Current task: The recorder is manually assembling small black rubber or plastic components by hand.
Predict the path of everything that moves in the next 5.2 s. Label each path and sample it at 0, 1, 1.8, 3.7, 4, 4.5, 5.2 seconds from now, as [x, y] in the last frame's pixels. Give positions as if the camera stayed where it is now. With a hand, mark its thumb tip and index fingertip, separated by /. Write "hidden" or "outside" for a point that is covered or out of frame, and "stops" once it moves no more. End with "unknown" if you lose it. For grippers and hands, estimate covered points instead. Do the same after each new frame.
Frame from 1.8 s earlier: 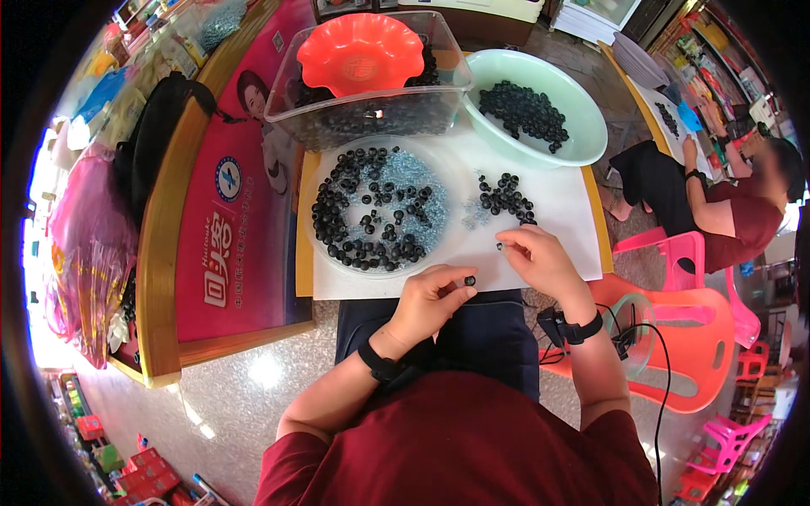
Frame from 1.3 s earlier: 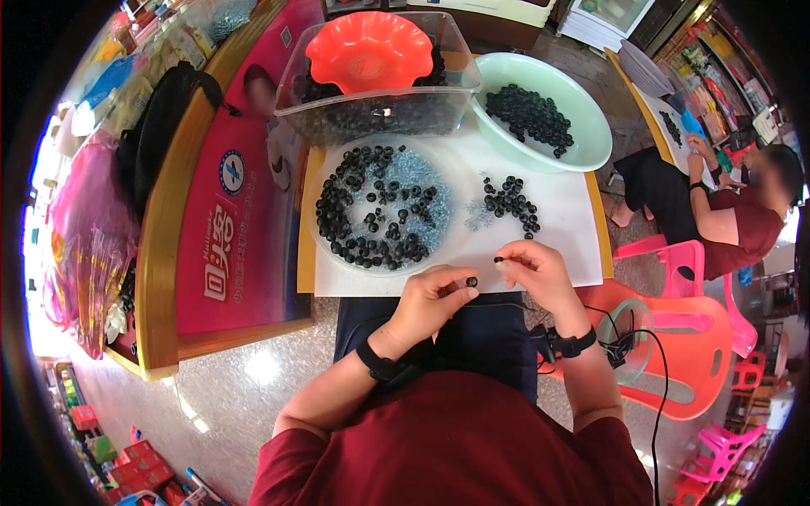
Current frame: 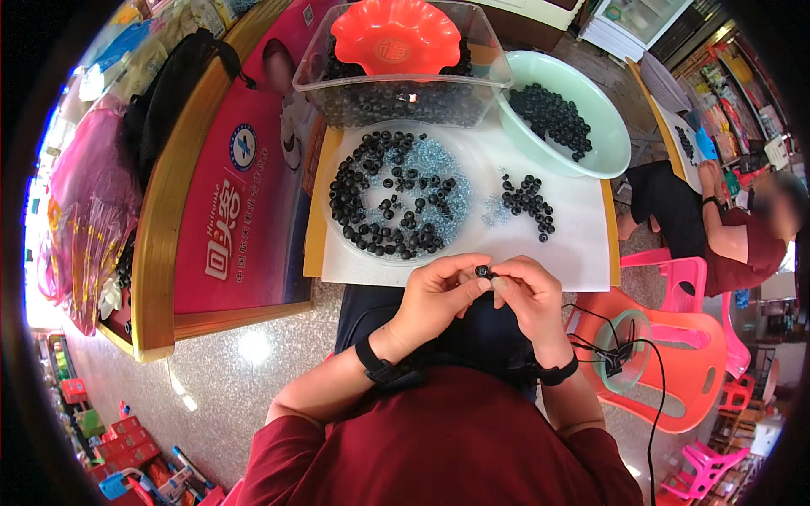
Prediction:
black round plastic shell: [482, 271] [485, 280] [494, 297] [484, 262] [486, 265] [496, 231] hidden
left hand: [482, 284]/[489, 259] [483, 288]/[488, 268] [490, 309]/[502, 287] [479, 265]/[490, 261] [476, 266]/[485, 276] [474, 263]/[480, 281] unknown
right hand: [496, 284]/[493, 269] [500, 282]/[500, 272] [498, 301]/[486, 295] [492, 264]/[481, 261] [489, 267]/[480, 260] [496, 262]/[496, 249] [503, 241]/[506, 231]

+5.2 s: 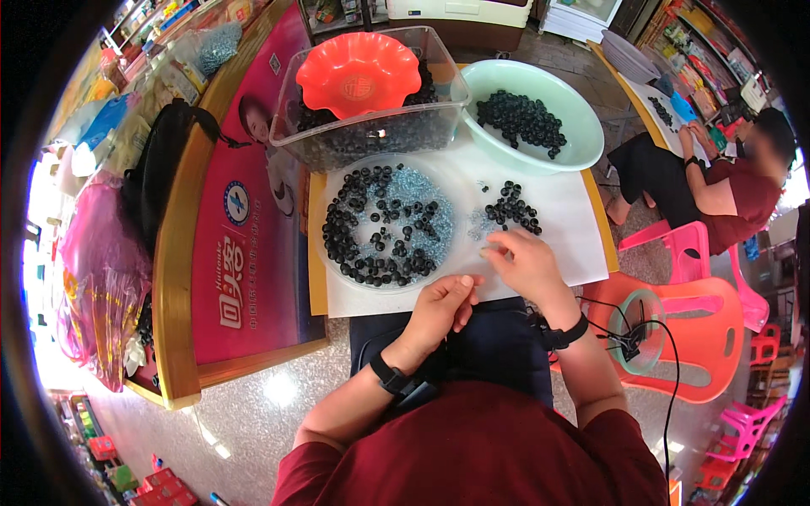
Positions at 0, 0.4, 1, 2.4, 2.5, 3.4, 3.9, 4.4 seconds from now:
small black plug insert: hidden hidden hidden hidden hidden hidden [497, 227] [501, 243]
right hand: [493, 251]/[494, 242] [483, 285]/[479, 271] [472, 219]/[471, 214] [477, 290]/[481, 280] [475, 289]/[479, 280] [490, 293]/[484, 276] [507, 228]/[506, 223] [509, 250]/[502, 239]

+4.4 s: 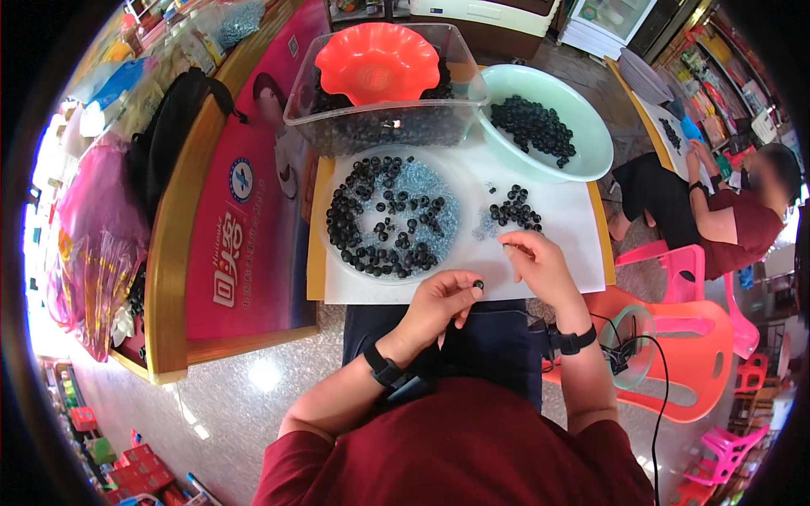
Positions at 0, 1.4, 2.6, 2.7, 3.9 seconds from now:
black round plastic shell: [478, 285] [485, 294] stops
small black plug insert: [504, 244] [494, 295] stops
left hand: [479, 290]/[481, 283] [480, 303]/[484, 284] stops
right hand: [511, 252]/[505, 240] [493, 304]/[498, 293] [493, 308]/[501, 295] [493, 308]/[501, 296] [506, 297]/[502, 296]

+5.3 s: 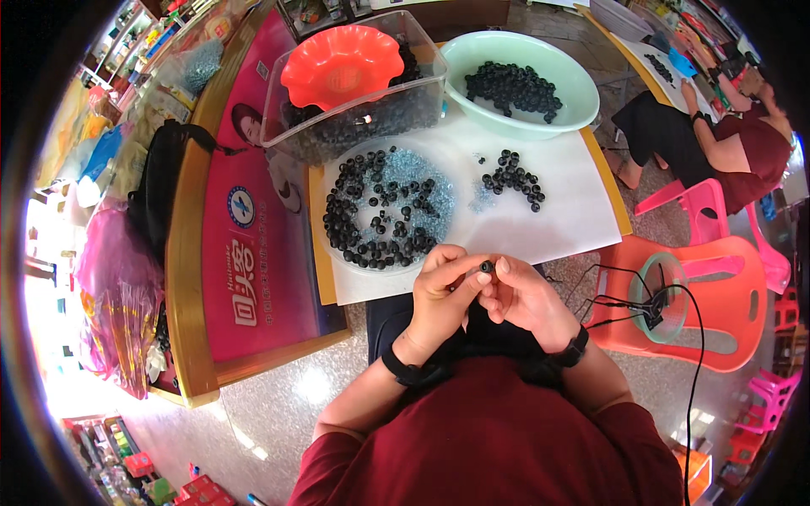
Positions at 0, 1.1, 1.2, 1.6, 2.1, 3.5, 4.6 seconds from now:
left hand: [484, 275]/[486, 258] [495, 284]/[496, 264] [495, 283]/[496, 264] [486, 270]/[487, 248] [483, 268]/[490, 256] [484, 267]/[481, 248] [483, 251]/[487, 245]
right hand: [505, 255]/[483, 270] [508, 258]/[491, 276] [507, 259]/[492, 277] [524, 203]/[516, 192] [540, 171]/[539, 164] [508, 209]/[503, 201] [499, 227]/[499, 220]

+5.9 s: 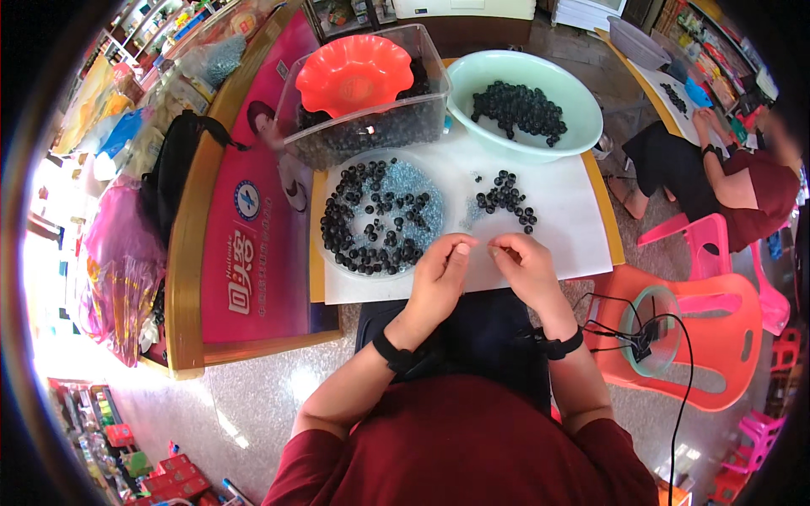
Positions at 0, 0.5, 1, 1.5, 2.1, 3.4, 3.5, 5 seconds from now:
left hand: [465, 246]/[474, 246] [456, 266]/[460, 260] [484, 267]/[480, 258] [482, 265]/[482, 254] [475, 255]/[474, 250] [478, 261]/[478, 258] [478, 261]/[478, 258] [490, 239]/[486, 240]
right hand: [494, 249]/[494, 248] [471, 292]/[471, 280] [494, 259]/[492, 257] [497, 246]/[494, 258] [482, 270]/[483, 282] [455, 364]/[454, 363] [454, 364]/[454, 362] [499, 229]/[502, 243]

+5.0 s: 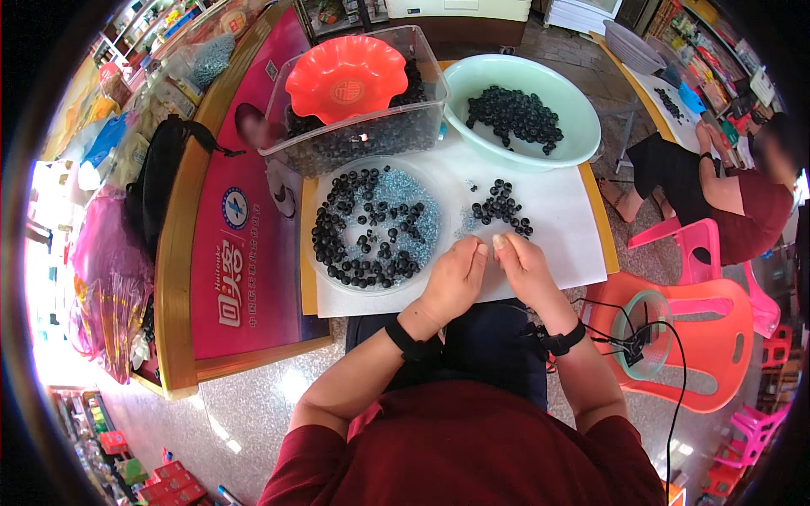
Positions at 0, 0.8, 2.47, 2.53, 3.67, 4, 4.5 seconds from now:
black round plastic shell: hidden [469, 269] [481, 275] stops
tiny translucent blue bead: hidden [498, 256] [483, 278] [483, 278] hidden hidden hidden
small black plug insert: hidden hidden hidden hidden [516, 209] [521, 213] [494, 276]
left hand: [486, 252]/[482, 252] [449, 237]/[485, 249] [482, 282]/[488, 273] [481, 283]/[488, 275] [486, 286]/[493, 276] [484, 283]/[490, 272] [487, 286]/[490, 268]
right hand: [495, 241]/[497, 255] [503, 265]/[503, 253] [495, 275]/[492, 268] [495, 277]/[490, 269] [523, 210]/[523, 207] [524, 219]/[523, 216] [502, 266]/[500, 268]

